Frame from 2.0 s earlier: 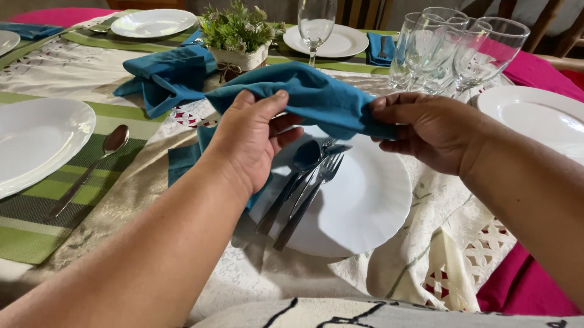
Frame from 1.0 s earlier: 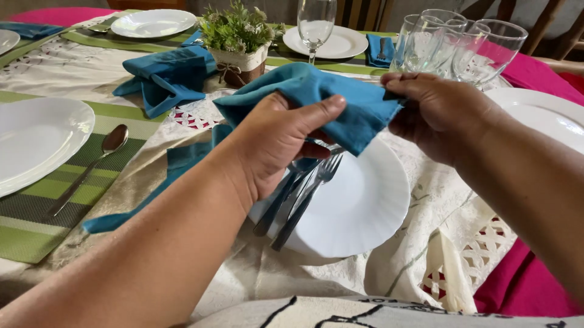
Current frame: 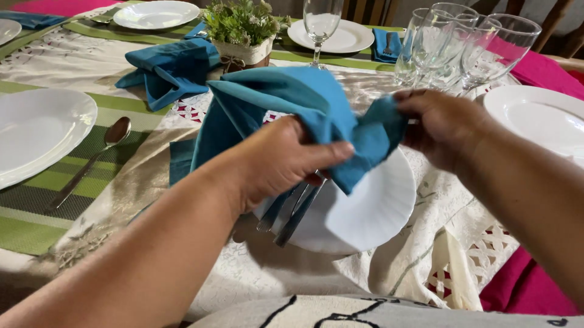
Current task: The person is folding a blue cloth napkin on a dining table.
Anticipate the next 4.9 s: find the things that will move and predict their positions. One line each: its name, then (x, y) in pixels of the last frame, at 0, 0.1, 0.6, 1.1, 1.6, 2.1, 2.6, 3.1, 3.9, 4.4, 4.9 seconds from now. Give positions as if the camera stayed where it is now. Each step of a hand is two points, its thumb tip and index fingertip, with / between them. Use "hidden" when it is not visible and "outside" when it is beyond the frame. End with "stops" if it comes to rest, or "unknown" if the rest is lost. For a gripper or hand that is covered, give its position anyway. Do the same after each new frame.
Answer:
blue cloth napkin: (287, 108) (281, 108) (308, 84) (306, 102) (262, 123) (307, 140) (309, 140) (314, 116) (314, 152) (238, 142) (245, 138)
left hand: (351, 142)/(348, 150) (361, 150)/(354, 158) (374, 99)/(378, 99) (298, 105)/(292, 100) (364, 117)/(341, 85) (332, 108)/(338, 103) (323, 96)/(341, 108) (292, 56)/(301, 54) (343, 83)/(326, 114) (352, 123)/(345, 108) (359, 137)/(347, 121)
right hand: (403, 95)/(396, 96) (396, 108)/(386, 113) (377, 80)/(342, 102) (393, 85)/(389, 83) (370, 80)/(372, 63) (382, 71)/(380, 69) (399, 59)/(393, 57) (394, 60)/(383, 56) (349, 94)/(347, 86) (357, 76)/(342, 95) (364, 78)/(358, 90)

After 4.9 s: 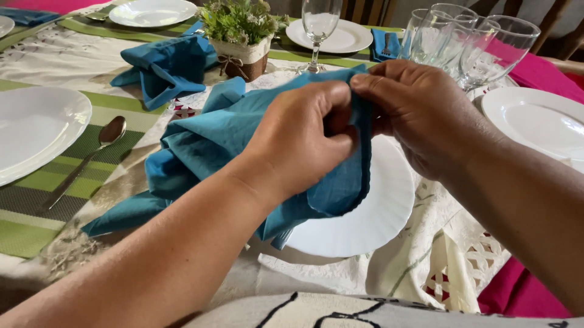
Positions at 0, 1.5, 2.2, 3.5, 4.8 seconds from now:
blue cloth napkin: (242, 137) (300, 154) (335, 128) (333, 90) (209, 146)
crumpled blue cloth napkin: (167, 67) (167, 67) (167, 67) (167, 67) (155, 69)
left hand: (355, 138)/(343, 121) (367, 75)/(375, 68) (381, 46)/(369, 55) (237, 149)/(229, 127) (200, 57)/(194, 54)
right hand: (361, 79)/(355, 91) (420, 50)/(406, 51) (460, 21)/(447, 25) outside (209, 81)/(210, 74)

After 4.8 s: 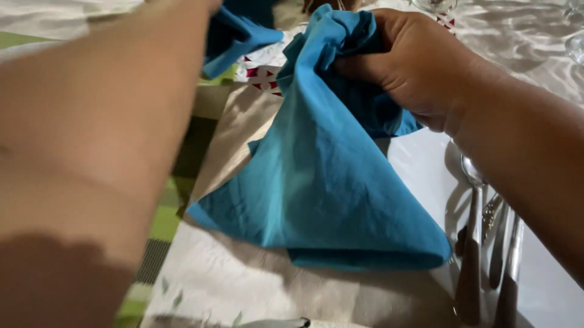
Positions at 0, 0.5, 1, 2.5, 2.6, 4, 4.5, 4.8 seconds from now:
blue cloth napkin: (324, 164) (320, 158) (320, 163) (395, 173) (408, 173) outside outside outside
crumpled blue cloth napkin: (237, 36) hidden hidden outside outside hidden hidden outside
right hand: (334, 64)/(330, 48) (338, 62)/(331, 44) (339, 70)/(331, 53) (462, 78)/(447, 42) (479, 76)/(466, 38) outside unknown

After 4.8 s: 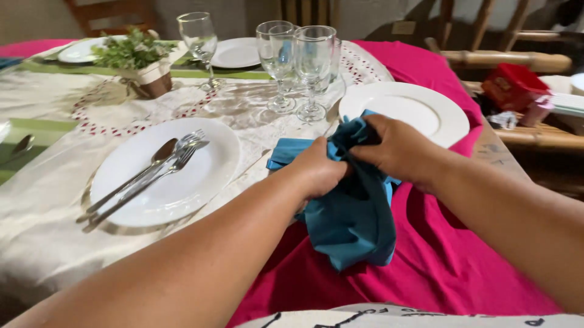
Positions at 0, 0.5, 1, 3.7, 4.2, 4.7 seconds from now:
blue cloth napkin: (370, 187) (370, 178) (368, 187) (372, 89) (376, 103) (342, 82)
crumpled blue cloth napkin: (333, 223) (345, 215) (342, 220) (339, 202) (292, 201) (292, 201)
left hand: (349, 165)/(332, 146) (346, 170)/(327, 155) (338, 176)/(327, 164) (263, 106)/(271, 88) (271, 131)/(270, 128) (301, 110)/(308, 116)
right hand: (354, 151)/(350, 138) (345, 157)/(339, 149) (342, 165)/(336, 155) unknown

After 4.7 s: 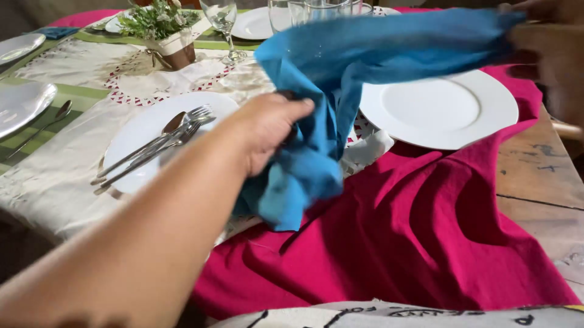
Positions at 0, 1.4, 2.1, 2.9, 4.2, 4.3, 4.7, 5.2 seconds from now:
blue cloth napkin: (365, 64) (328, 128) (339, 109) (347, 127) (344, 141) (350, 151) (350, 156) (364, 113)
left hand: (311, 93)/(321, 101) (270, 101)/(270, 91) (354, 106)/(363, 113) (360, 118)/(372, 131) (345, 97)/(348, 103) (350, 99)/(351, 106) (342, 79)/(344, 89) (240, 32)/(241, 28)
right hand: (506, 33)/(503, 15) (472, 105)/(462, 113) (373, 130)/(370, 124) (381, 155)/(369, 123) (392, 137)/(383, 123) (374, 149)/(379, 124) (382, 148)/(389, 131) (459, 76)/(464, 60)

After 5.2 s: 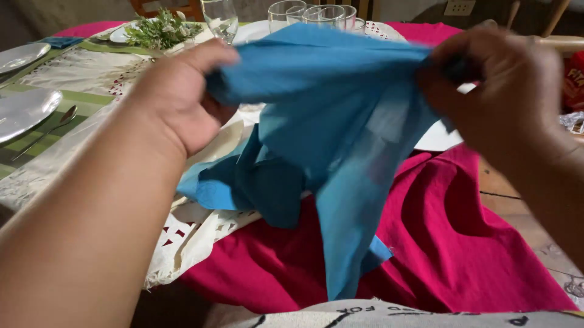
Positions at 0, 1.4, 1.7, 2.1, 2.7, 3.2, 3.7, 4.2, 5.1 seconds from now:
blue cloth napkin: (342, 118) (329, 127) (312, 181) (332, 168) (332, 147) (332, 161) (334, 162) (347, 162) (345, 175)
left hand: (222, 46)/(223, 41) (246, 106)/(234, 77) (348, 159)/(357, 98) (331, 112)/(339, 95) (334, 77)/(331, 83) (306, 85)/(300, 62) (328, 85)/(326, 88) (349, 78)/(359, 95) (361, 100)/(353, 86)
right hand: (427, 82)/(430, 67) (416, 107)/(420, 92) (368, 142)/(369, 128) (374, 127)/(379, 109) (403, 64)/(391, 61) (395, 80)/(381, 78) (387, 82)/(377, 76) (380, 87)/(359, 82) (375, 74)/(368, 67)

